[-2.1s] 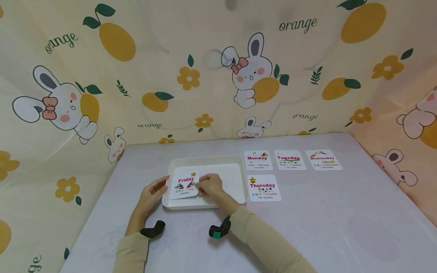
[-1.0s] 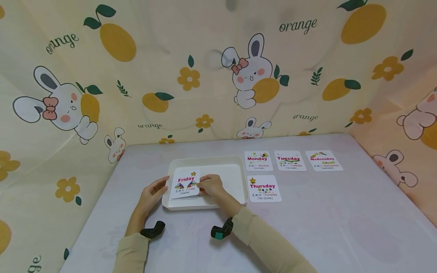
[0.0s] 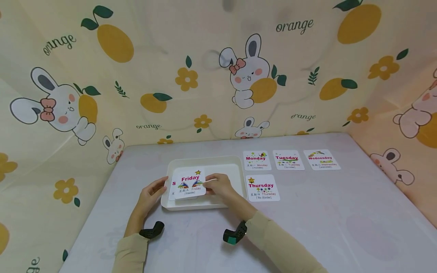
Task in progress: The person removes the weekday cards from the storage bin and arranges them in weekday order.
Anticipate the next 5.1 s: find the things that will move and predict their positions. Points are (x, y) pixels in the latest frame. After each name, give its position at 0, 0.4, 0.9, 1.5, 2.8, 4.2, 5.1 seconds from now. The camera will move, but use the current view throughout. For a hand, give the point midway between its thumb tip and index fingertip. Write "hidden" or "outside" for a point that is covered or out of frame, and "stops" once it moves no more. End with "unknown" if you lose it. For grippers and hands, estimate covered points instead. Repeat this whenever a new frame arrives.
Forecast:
Friday flashcard: (190, 183) (194, 183) (202, 181) (212, 180) (238, 179) (267, 178) (282, 183)
right hand: (208, 183) (212, 182) (220, 181) (231, 179) (256, 178) (284, 177) (300, 183)

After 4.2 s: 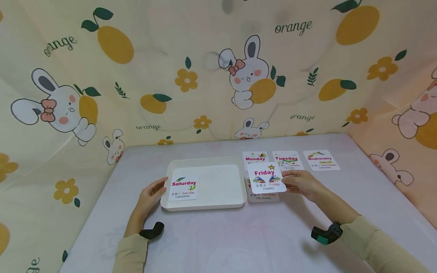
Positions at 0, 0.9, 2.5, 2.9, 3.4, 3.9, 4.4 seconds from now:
Friday flashcard: (266, 178) (281, 183) hidden hidden (298, 187) stops
right hand: (284, 178) (299, 183) unknown

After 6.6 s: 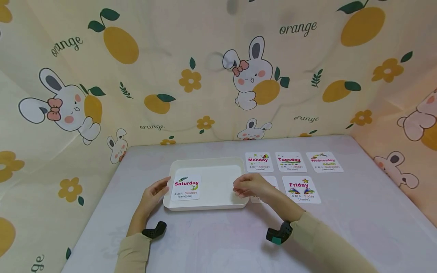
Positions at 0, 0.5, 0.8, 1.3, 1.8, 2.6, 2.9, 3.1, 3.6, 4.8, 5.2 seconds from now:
right hand: (238, 185) (224, 185) (218, 186) (209, 186) (204, 185) (204, 183) (203, 182) (202, 183) (203, 183) (205, 182) (207, 182)

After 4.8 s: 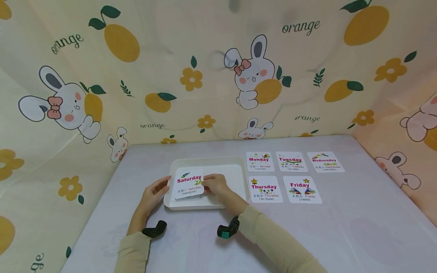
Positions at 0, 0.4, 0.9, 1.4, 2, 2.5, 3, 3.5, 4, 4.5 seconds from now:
Saturday flashcard: (189, 183) (190, 184) (194, 184) (201, 185) (210, 188) (222, 189) (234, 187) (249, 186) (265, 185) (278, 184)
right hand: (206, 181) (207, 181) (213, 182) (220, 182) (230, 186) (241, 186) (253, 186) (267, 184) (282, 184) (297, 182)

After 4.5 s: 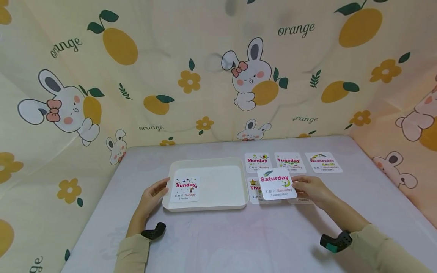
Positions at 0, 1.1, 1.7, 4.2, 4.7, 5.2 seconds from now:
Saturday flashcard: (277, 184) (307, 180) hidden (337, 191) stops
right hand: (295, 183) (325, 179) unknown

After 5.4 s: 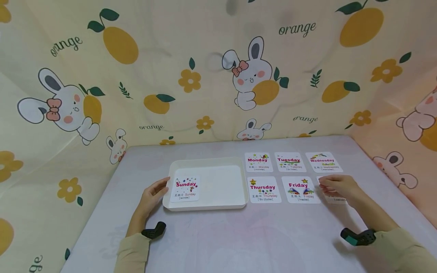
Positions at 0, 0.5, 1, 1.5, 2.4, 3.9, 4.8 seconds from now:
right hand: (324, 181) (292, 184) (269, 186) (251, 186) (224, 180) (205, 178) (200, 178)

